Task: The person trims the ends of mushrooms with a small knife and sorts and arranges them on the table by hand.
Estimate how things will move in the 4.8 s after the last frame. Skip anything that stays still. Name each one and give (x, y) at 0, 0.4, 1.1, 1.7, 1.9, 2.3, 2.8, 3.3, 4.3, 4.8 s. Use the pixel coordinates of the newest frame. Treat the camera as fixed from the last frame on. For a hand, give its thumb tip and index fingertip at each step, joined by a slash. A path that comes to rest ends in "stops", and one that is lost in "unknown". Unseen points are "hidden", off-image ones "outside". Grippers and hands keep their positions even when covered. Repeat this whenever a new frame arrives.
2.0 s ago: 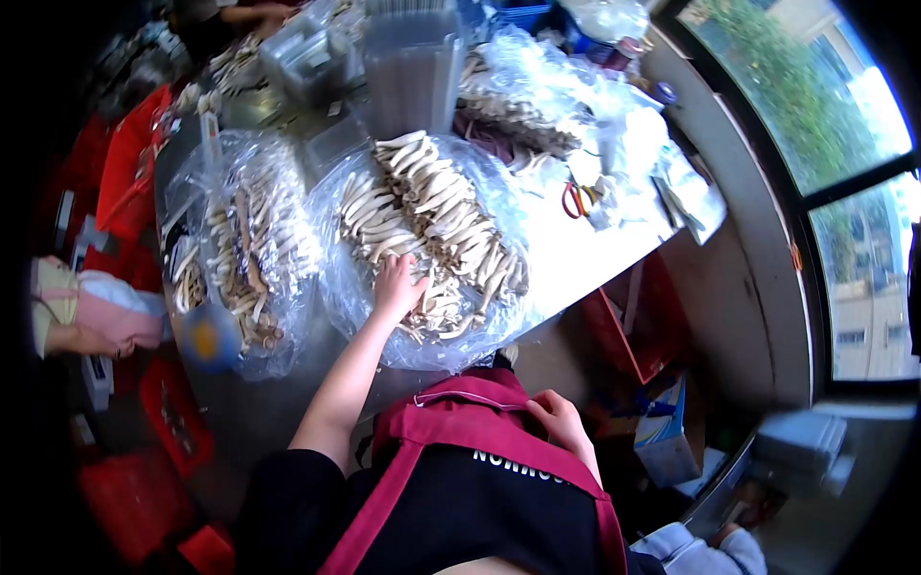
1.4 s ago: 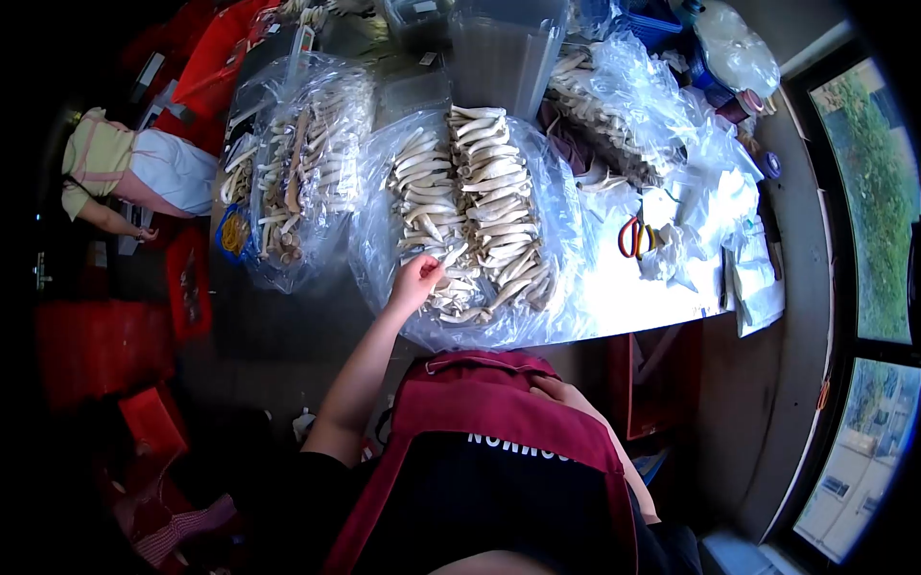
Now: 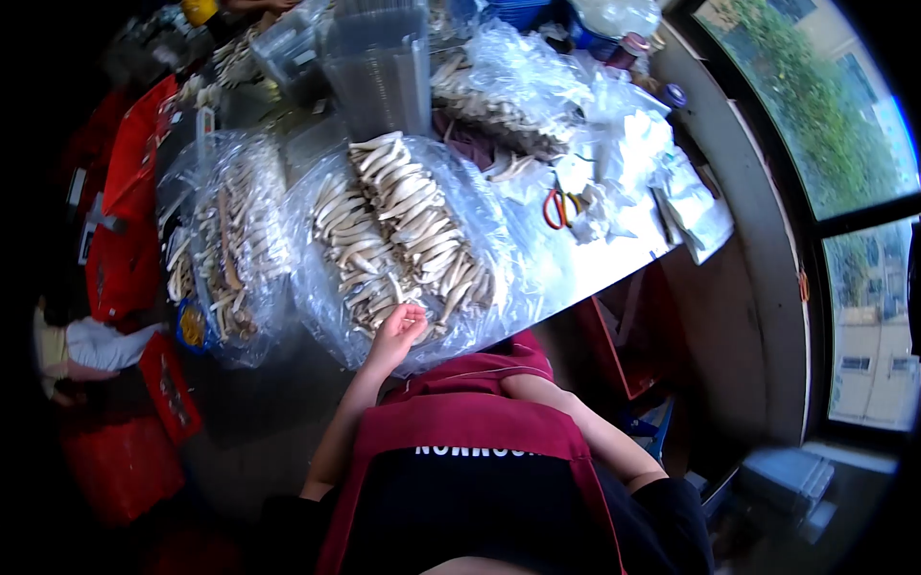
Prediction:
small knife with pink handle: hidden hidden (491, 334) (473, 331) (479, 326) (473, 334) (462, 299) (440, 300) (517, 289) (537, 290)
left hand: (425, 322)/(424, 314) (483, 340)/(485, 330) (489, 327)/(482, 323) (456, 298)/(453, 301) (451, 301)/(451, 306) (458, 315)/(440, 322) (425, 288)/(434, 293) (409, 283)/(413, 294) (392, 301)/(379, 280) (365, 257)/(367, 246)
right hand: (507, 401)/(501, 394) (515, 351)/(515, 345) (503, 331)/(503, 326) (504, 322)/(504, 319) (511, 311)/(511, 310) (499, 314)/(499, 317) (512, 285)/(505, 292) (470, 298)/(477, 302) (521, 300)/(518, 319) (533, 300)/(540, 323)

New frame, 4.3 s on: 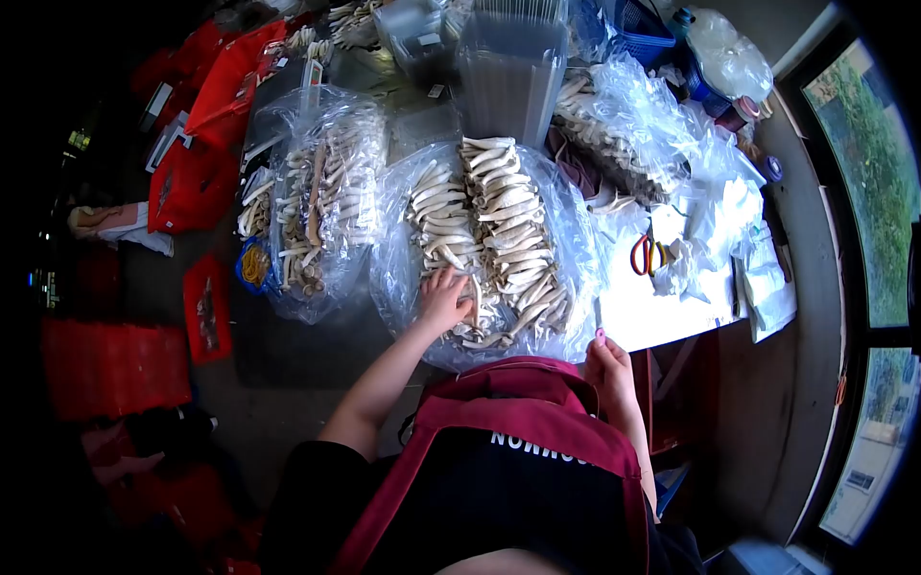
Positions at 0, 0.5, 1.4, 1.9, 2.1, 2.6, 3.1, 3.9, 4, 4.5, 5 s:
small knife with pink handle: (599, 326) (617, 332) (560, 313) (594, 309) (581, 319) (589, 312) (598, 305) (591, 306) (590, 304) (557, 317) (550, 320)
white mushroom with flared cap: hidden (457, 243) (526, 334) (533, 327) (534, 330) (544, 318) (545, 319) (538, 317) (540, 315) (528, 318) (524, 317)
left hand: (470, 301)/(462, 277) (454, 251)/(459, 241) (541, 310)/(554, 314) (546, 302)/(559, 314) (552, 303)/(562, 302) (559, 330)/(558, 310) (557, 332)/(557, 305) (543, 330)/(556, 289) (540, 327)/(554, 278) (534, 319)/(534, 310) (534, 321)/(529, 317)
right hand: (600, 338)/(592, 354) (611, 341)/(611, 364) (561, 326)/(570, 317) (596, 319)/(600, 320) (582, 329)/(589, 327) (589, 302)/(591, 309) (587, 313)/(574, 312) (565, 310)/(564, 303) (566, 311)/(563, 304) (563, 331)/(570, 325) (554, 335)/(567, 330)

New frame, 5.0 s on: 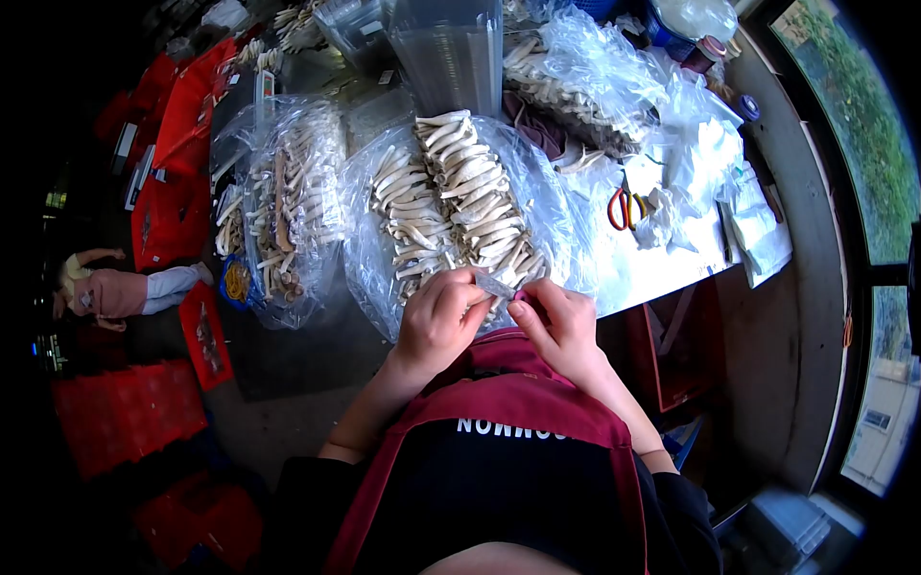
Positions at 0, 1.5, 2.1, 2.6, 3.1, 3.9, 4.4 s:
small knife with pink handle: (508, 292) (530, 273) (570, 275) (556, 262) (492, 276) (554, 275) (563, 288)
white mushroom with flared cap: (476, 292) (392, 260) (380, 215) (372, 179) (425, 303) (460, 338) (464, 338)
curved white mushroom: hidden hidden (450, 157) (406, 160) (460, 268) (511, 291) (505, 298)
left hand: (491, 295)/(479, 291) (401, 245)/(400, 232) (473, 176)/(468, 161) (395, 145)/(403, 140) (468, 289)/(467, 259) (498, 316)/(508, 289) (497, 315)/(513, 291)
right hand: (513, 307)/(528, 299) (533, 287)/(523, 292) (559, 286)/(559, 289) (560, 275)/(548, 279) (499, 290)/(505, 281) (539, 291)/(539, 275) (522, 297)/(523, 284)

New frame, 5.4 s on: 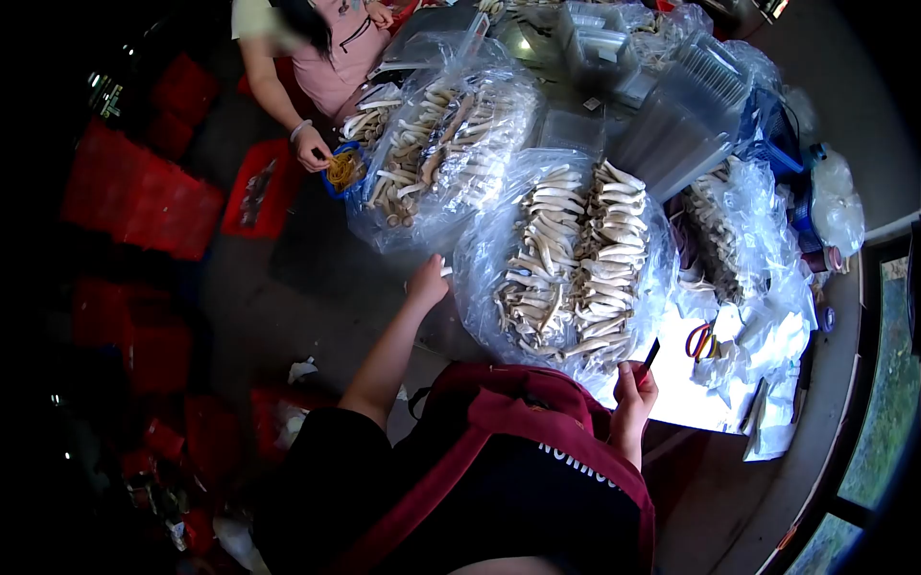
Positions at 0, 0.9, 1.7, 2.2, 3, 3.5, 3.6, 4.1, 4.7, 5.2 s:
small knife with pink handle: (648, 361) (624, 318) hidden hidden hidden hidden hidden (570, 300) (608, 310) (618, 329)
white mushroom with flared cap: (443, 272) (474, 255) (457, 273) (447, 284) stops
long slender white mushroom: hidden hidden hidden hidden hidden hidden hidden (548, 283) (555, 281) (565, 307)
left hand: (442, 277)/(441, 263) (478, 259)/(480, 244) (452, 273)/(440, 245) (483, 290)/(471, 257) (493, 331)/(491, 312) (493, 333)/(497, 317) (502, 330)/(506, 314) (544, 292)/(554, 279) (550, 287)/(568, 282) (554, 302)/(568, 306)
right hand: (626, 364)/(622, 369) (608, 328)/(606, 336) (601, 320)/(622, 303) (604, 327)/(627, 311) (598, 309)/(614, 301) (594, 309)/(611, 310) (594, 308)/(610, 309) (557, 302)/(558, 314) (623, 319)/(595, 329) (585, 333)/(587, 321)

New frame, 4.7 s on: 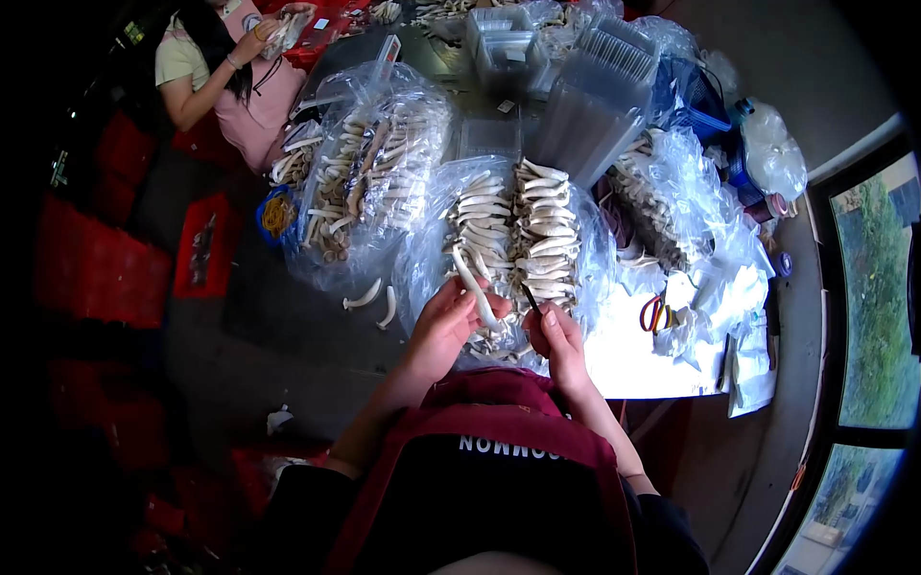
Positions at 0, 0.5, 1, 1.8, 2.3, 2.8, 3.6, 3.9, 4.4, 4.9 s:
small knife with pink handle: (534, 305) (547, 321) (555, 315) (529, 340) (553, 315) (547, 326) (547, 325) (547, 324) (558, 310) (567, 320)
long slender white mushroom: (473, 287) (489, 310) (504, 323) (507, 341) (502, 329) (484, 369) (484, 364) (490, 353) (468, 369) (376, 294)
left hand: (469, 294)/(487, 286) (476, 308)/(492, 309) (505, 332)/(505, 301) (521, 348)/(518, 338) (505, 335)/(508, 329) (504, 339)/(519, 350) (498, 337)/(515, 356) (502, 325)/(522, 337) (497, 355)/(498, 359) (382, 304)/(374, 288)
right hand: (549, 311)/(526, 326) (514, 331)/(514, 319) (526, 327)/(528, 321) (529, 344)/(540, 340) (533, 330)/(530, 312) (514, 339)/(519, 334) (537, 319)/(543, 330) (527, 335)/(526, 320) (540, 318)/(539, 327) (552, 328)/(558, 343)

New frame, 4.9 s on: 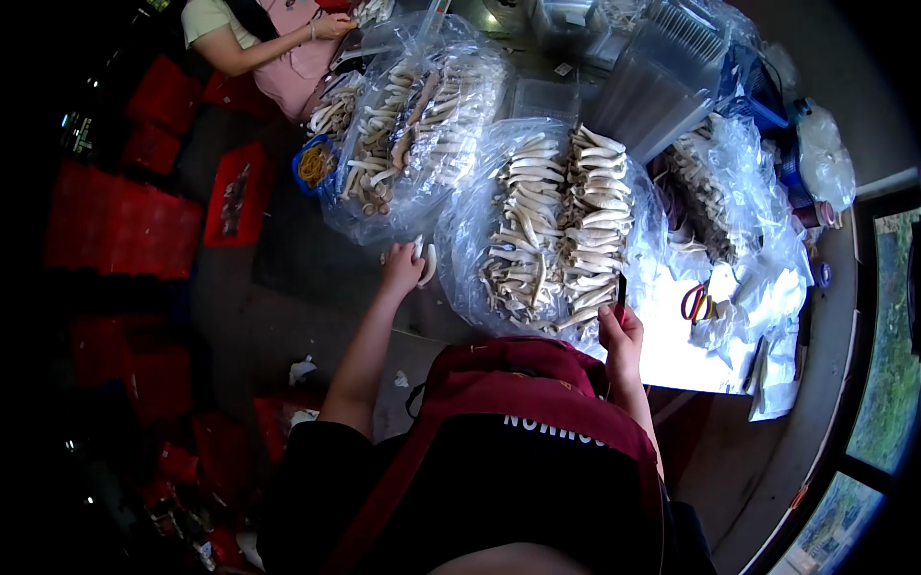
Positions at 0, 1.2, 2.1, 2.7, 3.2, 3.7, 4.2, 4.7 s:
small knife with pink handle: (620, 300) (646, 308) (627, 278) (624, 302) (611, 313) (605, 311) (630, 296) (543, 284)
thick long white mushroom: hidden (603, 216) (599, 275) (600, 300) (590, 304) (586, 312) (551, 307) (501, 294)
left hand: (422, 262)/(414, 245) (596, 231)/(595, 210) (585, 295)/(599, 288) (597, 309)/(614, 284) (598, 316)/(603, 292) (595, 317)/(601, 300) (563, 316)/(570, 315) (496, 303)/(524, 295)
right hand: (604, 307)/(607, 324) (619, 313)/(627, 302) (605, 290)/(598, 275) (585, 324)/(595, 303) (612, 326)/(617, 318) (601, 323)/(612, 317) (631, 303)/(627, 318) (521, 297)/(520, 278)

